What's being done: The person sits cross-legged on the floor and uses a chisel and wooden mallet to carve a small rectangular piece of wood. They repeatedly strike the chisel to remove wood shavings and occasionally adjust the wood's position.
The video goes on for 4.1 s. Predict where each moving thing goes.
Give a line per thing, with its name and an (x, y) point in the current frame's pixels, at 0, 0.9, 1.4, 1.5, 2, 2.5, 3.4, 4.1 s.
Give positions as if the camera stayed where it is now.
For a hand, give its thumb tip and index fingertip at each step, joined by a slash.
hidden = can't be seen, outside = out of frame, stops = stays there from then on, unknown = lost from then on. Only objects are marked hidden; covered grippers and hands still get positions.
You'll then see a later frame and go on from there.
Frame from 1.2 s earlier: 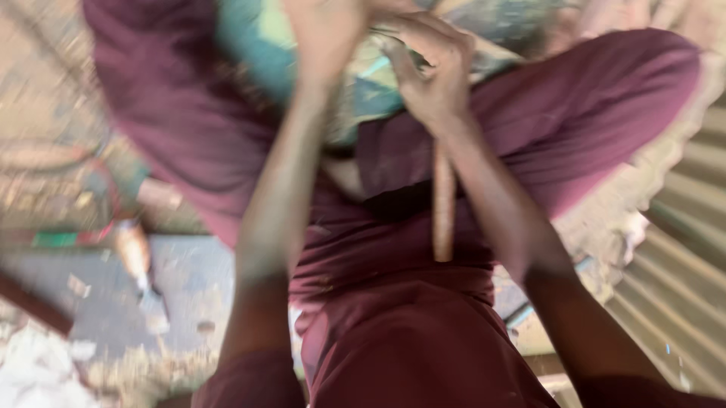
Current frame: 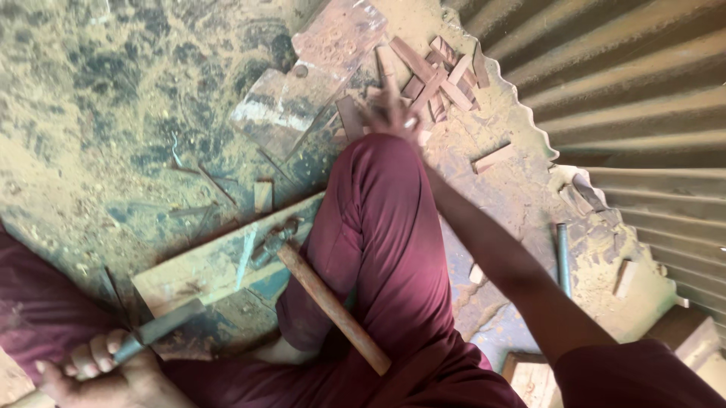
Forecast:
large chisel with metal-capped wooden handle: (119, 354) (108, 345) (190, 272) (241, 252) (216, 324) (221, 204) hidden (235, 186)
left hand: (45, 376)/(85, 386) (68, 340)/(95, 357) (181, 269)/(188, 255) (211, 250)/(227, 235) (222, 355)/(176, 339) outside/(201, 407) outside outside
right hand: (359, 152)/(365, 114) (433, 92)/(438, 64) (419, 142)/(432, 104) (367, 199)/(364, 156) (263, 300)/(224, 289) (252, 228)/(255, 216) (244, 215)/(274, 213) (245, 225)/(257, 217)

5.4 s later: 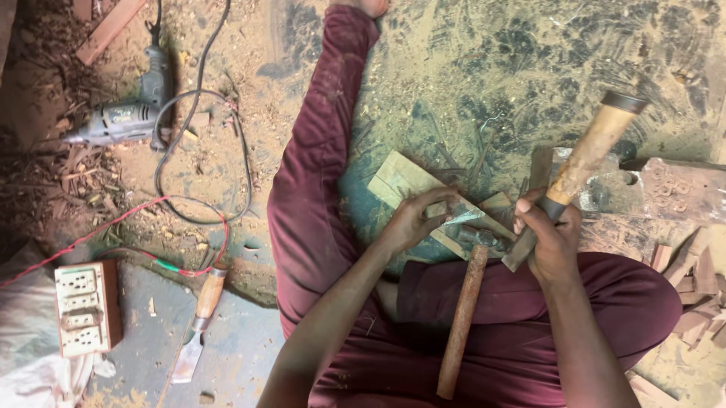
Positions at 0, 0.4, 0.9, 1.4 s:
large chisel with metal-capped wooden handle: (569, 181) (527, 193) (541, 174) (500, 154)
small rectangular wood block: (436, 210) (428, 207) (425, 196) (367, 165)
left hand: (450, 219)/(459, 189) (443, 209)/(436, 169) (446, 202)/(447, 190) (389, 162)/(373, 143)
right hand: (523, 205)/(524, 207) (492, 213)/(498, 215) (511, 190)/(521, 199) (494, 179)/(506, 165)

